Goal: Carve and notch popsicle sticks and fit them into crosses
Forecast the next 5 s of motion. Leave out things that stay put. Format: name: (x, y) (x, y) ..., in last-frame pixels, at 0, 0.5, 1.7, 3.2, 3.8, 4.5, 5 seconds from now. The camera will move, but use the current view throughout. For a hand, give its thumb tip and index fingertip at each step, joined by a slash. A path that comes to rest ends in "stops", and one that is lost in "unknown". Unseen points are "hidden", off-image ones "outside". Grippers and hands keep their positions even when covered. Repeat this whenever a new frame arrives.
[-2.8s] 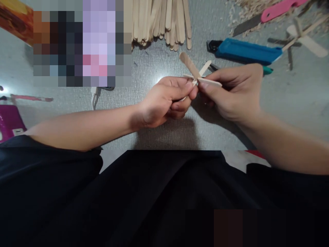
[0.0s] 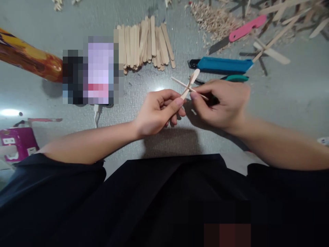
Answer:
wooden popsicle stick cross: (189, 88) (195, 88) (188, 100) (180, 104) (179, 104) (179, 105) (240, 30)
left hand: (196, 97)/(184, 107) (182, 94)/(176, 90) (168, 102)/(173, 87) (170, 95)/(165, 76) (165, 100)/(164, 76) (161, 103)/(160, 76) (161, 98)/(158, 75)
right hand: (192, 94)/(189, 99) (196, 85)/(200, 95) (196, 94)/(193, 95) (183, 112)/(181, 110) (184, 108)/(178, 108) (187, 103)/(187, 105) (251, 27)/(248, 31)

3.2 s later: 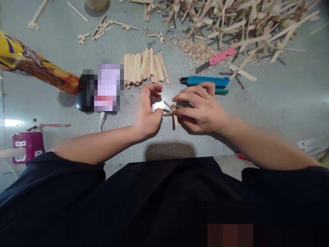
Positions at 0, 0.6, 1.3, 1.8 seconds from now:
wooden popsicle stick cross: (174, 112) (174, 112) (173, 113) (213, 59)
left hand: (166, 104)/(160, 89) (162, 109)/(160, 90) (158, 111)/(157, 89) (158, 107)/(155, 89)
right hand: (177, 119)/(175, 117) (178, 115)/(173, 115) (180, 111)/(180, 113) (220, 57)/(219, 60)

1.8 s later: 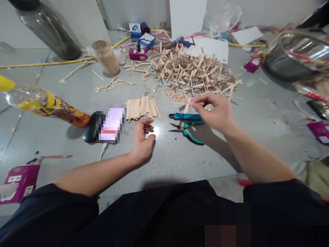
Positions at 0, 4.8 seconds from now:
left hand: (154, 136)/(151, 123) (138, 116)/(134, 114)

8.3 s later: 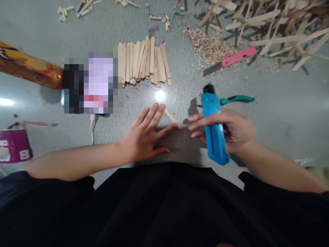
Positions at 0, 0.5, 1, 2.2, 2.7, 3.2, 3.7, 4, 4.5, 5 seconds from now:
blue utility knife: hidden hidden (219, 111) (223, 130) (236, 142) (219, 126) (209, 130) (203, 132) (202, 132) (192, 138)
left hand: (165, 148)/(178, 123) (166, 149)/(177, 122) (159, 201)/(192, 216) (164, 142)/(174, 122) (164, 141)/(174, 121) (164, 140)/(176, 122) (165, 141)/(177, 121) stops

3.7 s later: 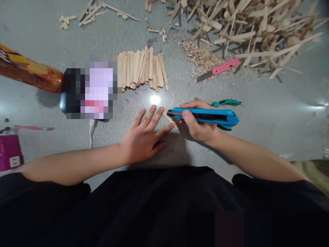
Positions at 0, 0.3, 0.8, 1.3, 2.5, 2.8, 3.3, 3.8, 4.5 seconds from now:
blue utility knife: (205, 131) (200, 133) (199, 133) (190, 139) (188, 141) stops
left hand: (163, 143)/(175, 124) (163, 144)/(175, 124) (163, 146)/(175, 122) (162, 146)/(173, 124) (163, 153)/(176, 127) (163, 153)/(176, 126) (163, 155)/(177, 124) (163, 155)/(176, 125) (165, 159)/(175, 125)

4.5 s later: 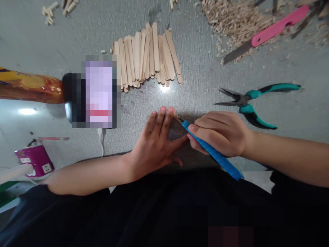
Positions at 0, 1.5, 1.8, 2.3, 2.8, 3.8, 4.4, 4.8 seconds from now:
blue utility knife: (211, 150) (215, 152) (217, 155) (217, 154) (219, 157) (207, 152) stops
left hand: (181, 162)/(192, 126) (180, 165)/(194, 127) (179, 166)/(195, 126) (179, 166)/(196, 127) (179, 163)/(196, 126) (179, 162)/(187, 126) stops
right hand: (191, 131)/(192, 137) (194, 134)/(196, 140) (196, 136)/(196, 139) (198, 135)/(198, 140) (200, 142)/(199, 147) (189, 138)/(181, 130) stops

